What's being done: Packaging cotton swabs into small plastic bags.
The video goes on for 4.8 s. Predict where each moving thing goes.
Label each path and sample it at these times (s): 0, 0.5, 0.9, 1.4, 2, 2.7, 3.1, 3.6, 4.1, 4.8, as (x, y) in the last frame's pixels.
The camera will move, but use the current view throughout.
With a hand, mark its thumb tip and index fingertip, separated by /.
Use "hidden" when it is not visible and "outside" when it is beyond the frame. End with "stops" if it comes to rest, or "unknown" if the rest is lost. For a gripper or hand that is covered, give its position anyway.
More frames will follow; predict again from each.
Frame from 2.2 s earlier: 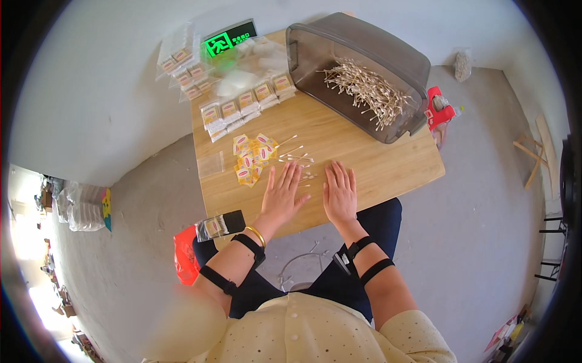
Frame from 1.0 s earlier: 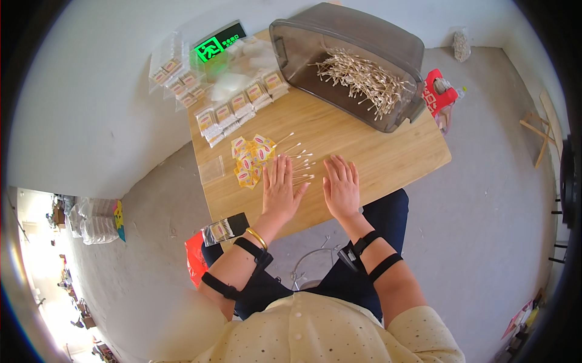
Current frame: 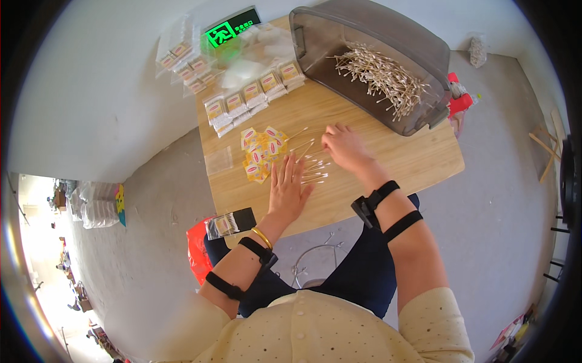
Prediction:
left hand: (312, 184)/(301, 158) (307, 160)/(304, 135) unknown
right hand: (326, 148)/(327, 147) (341, 154)/(341, 152) (342, 161)/(339, 155) (341, 163)/(338, 155) (331, 154)/(326, 145) (322, 162)/(313, 154) (331, 158)/(327, 146) (331, 155)/(327, 138) (363, 165)/(359, 149) (325, 198)/(318, 184)

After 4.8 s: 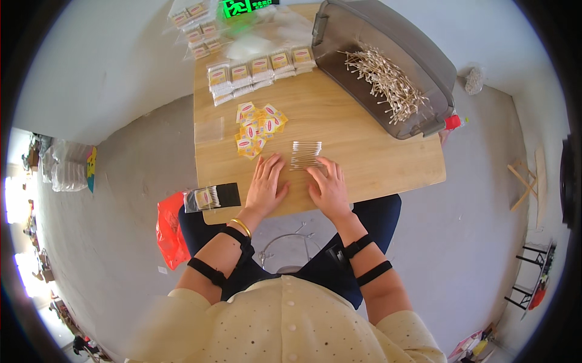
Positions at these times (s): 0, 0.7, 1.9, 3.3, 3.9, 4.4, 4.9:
left hand: (287, 182)/(283, 159) (292, 185)/(293, 168) (278, 181)/(275, 167) (255, 191)/(252, 188) (298, 160)/(294, 160) (290, 171)/(283, 166) (284, 174)/(281, 171)
right hand: (313, 185)/(309, 169) (311, 171)/(309, 161) (312, 162)/(313, 161) (315, 179)/(316, 177) (315, 167)/(317, 164) (319, 163)/(320, 161) (314, 161)/(312, 159)

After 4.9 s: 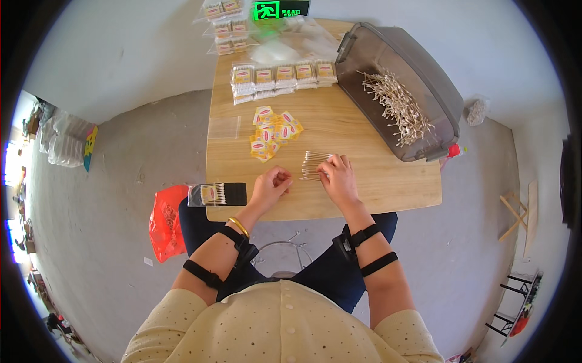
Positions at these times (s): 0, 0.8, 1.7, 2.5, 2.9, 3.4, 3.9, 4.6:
single cotton swab: hidden hidden (315, 153) (322, 130) stops
left hand: (291, 181)/(288, 178) (292, 181)/(290, 179) (292, 181)/(289, 179) (298, 195)/(291, 170) (317, 196)/(301, 162) (319, 197)/(314, 163) (300, 200)/(291, 166) unknown
right hand: (321, 172)/(320, 170) (326, 164)/(318, 161) (327, 161)/(321, 158) (318, 189)/(326, 161) (304, 190)/(323, 160) (322, 195)/(345, 164) (313, 190)/(326, 159) (301, 188)/(321, 160)

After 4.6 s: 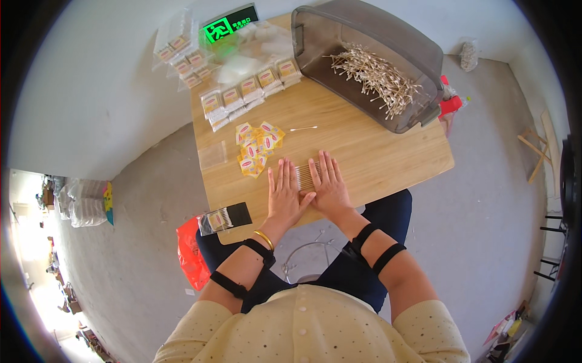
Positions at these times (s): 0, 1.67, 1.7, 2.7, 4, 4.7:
row of cotton swabs: (305, 177) hidden hidden (278, 193) (278, 193) (249, 207)

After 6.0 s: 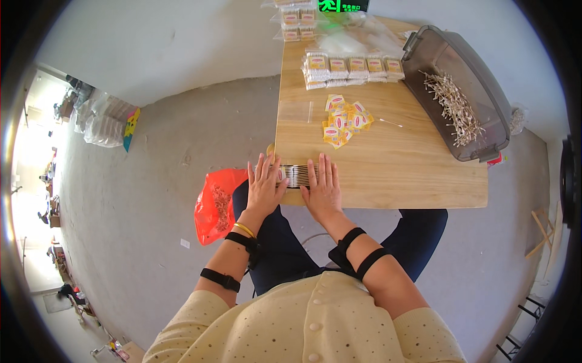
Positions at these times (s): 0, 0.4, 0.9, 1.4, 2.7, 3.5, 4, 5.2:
row of cotton swabs: (302, 175) (301, 175) hidden hidden (288, 176) (279, 176) (277, 177) (274, 176)
left hand: (285, 179)/(277, 158) (258, 160)/(260, 167) (260, 157)/(262, 172) (269, 159)/(266, 172) (260, 158)/(262, 171) (262, 161)/(260, 173) (253, 167)/(256, 174) (343, 204)/(338, 204)

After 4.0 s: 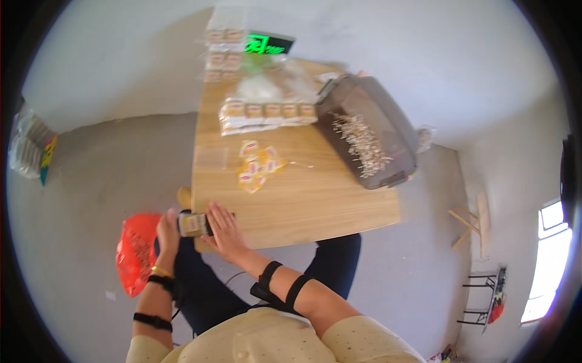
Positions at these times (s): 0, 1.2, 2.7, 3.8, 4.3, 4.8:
single cotton swab: hidden hidden (295, 187) hidden (307, 196) (305, 208)
small bunch of cotton swabs: hidden (361, 131) (317, 161) stops
left hand: (171, 212)/(174, 219) (264, 242)/(259, 243) (276, 236)/(273, 234) (307, 202)/(305, 179) (299, 196)/(305, 195) (299, 231)/(302, 206)
right hand: (205, 236)/(212, 207) (354, 131)/(361, 124) (335, 172)/(335, 168) (328, 191)/(329, 188) (309, 209)/(311, 206) (341, 185)/(346, 181)

